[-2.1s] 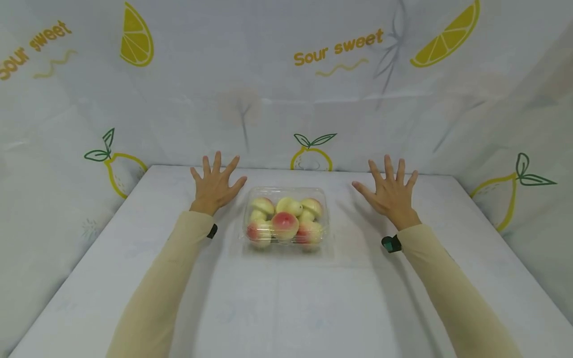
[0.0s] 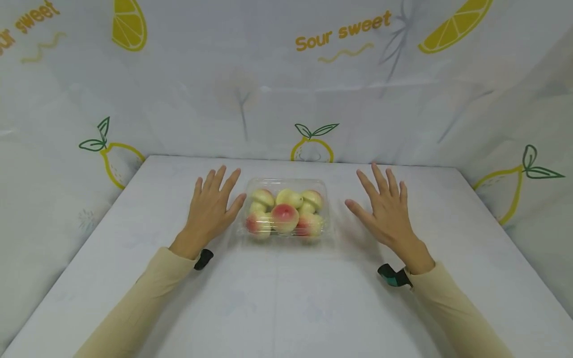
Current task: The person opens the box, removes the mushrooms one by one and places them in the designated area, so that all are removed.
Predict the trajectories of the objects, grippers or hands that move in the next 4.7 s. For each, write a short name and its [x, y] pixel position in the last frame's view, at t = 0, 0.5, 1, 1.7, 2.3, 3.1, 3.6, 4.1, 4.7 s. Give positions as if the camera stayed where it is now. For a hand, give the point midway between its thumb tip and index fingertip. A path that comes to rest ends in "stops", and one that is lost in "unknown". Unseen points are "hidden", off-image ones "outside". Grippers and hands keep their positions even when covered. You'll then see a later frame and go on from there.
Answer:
left hand: [248, 184] [248, 194] [250, 206] [249, 214] [250, 221] [250, 229] stops

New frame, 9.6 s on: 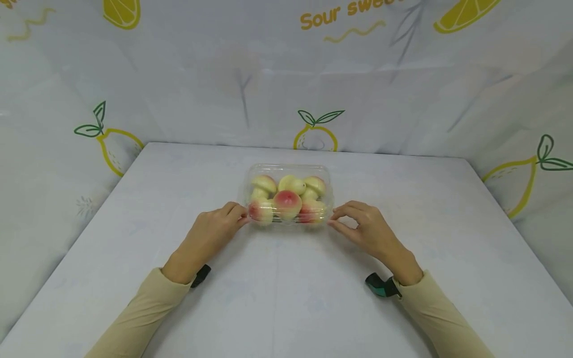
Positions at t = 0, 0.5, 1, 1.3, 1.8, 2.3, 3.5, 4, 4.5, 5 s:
right hand: [338, 224] [335, 223] [334, 223] [335, 224] [333, 221] [336, 220] [337, 217] stops

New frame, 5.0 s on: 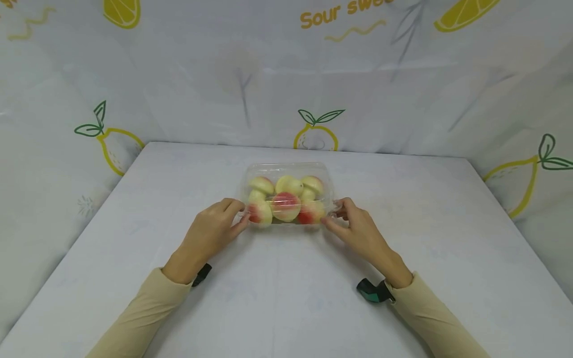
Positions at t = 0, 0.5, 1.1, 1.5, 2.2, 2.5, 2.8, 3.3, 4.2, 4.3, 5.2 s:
left hand: [249, 215] [245, 205] [236, 188] [237, 183] [239, 184] [241, 186] [245, 194] [247, 200] stops
right hand: [335, 215] [335, 214] [333, 216] [333, 216] [335, 207] [338, 190] [337, 176] [334, 168] [324, 182] [324, 184] [320, 192]

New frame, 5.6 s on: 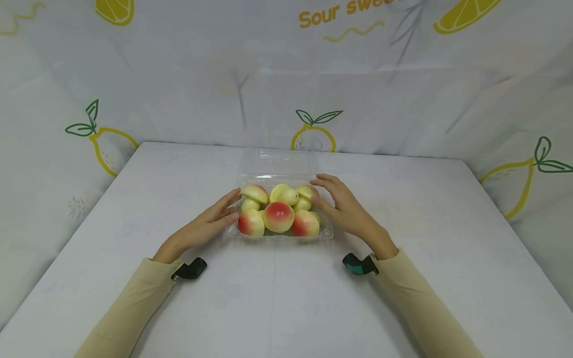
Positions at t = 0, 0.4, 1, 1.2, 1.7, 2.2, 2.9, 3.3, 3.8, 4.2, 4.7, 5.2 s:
red-capped yellow mushroom: [278, 217] [278, 217] [278, 217] [278, 217] [277, 216] [277, 216] [275, 221] [274, 220] [275, 214] [278, 213] [281, 211] [292, 203]
right hand: [318, 192] [302, 202] [290, 212] [286, 215] [279, 218] [278, 216] [276, 223] [278, 223] [280, 216] [284, 213] [286, 212] [297, 204]

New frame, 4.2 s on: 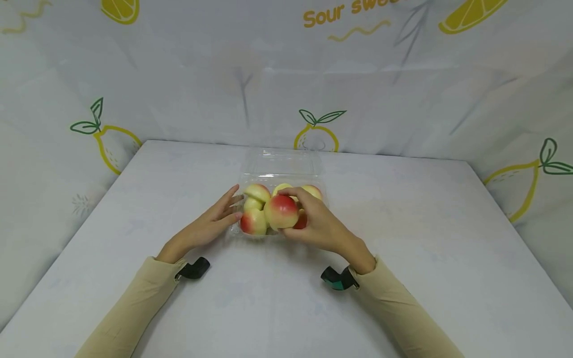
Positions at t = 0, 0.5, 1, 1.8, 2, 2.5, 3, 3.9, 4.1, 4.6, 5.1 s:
red-capped yellow mushroom: [281, 212] [284, 210] [294, 203] [329, 180] [337, 176] [358, 168] [377, 168] [383, 180] [383, 182] [381, 182] [375, 183]
right hand: [287, 213] [289, 211] [300, 203] [336, 179] [344, 174] [368, 165] [386, 165] [397, 175] [396, 177] [396, 177] [402, 172]

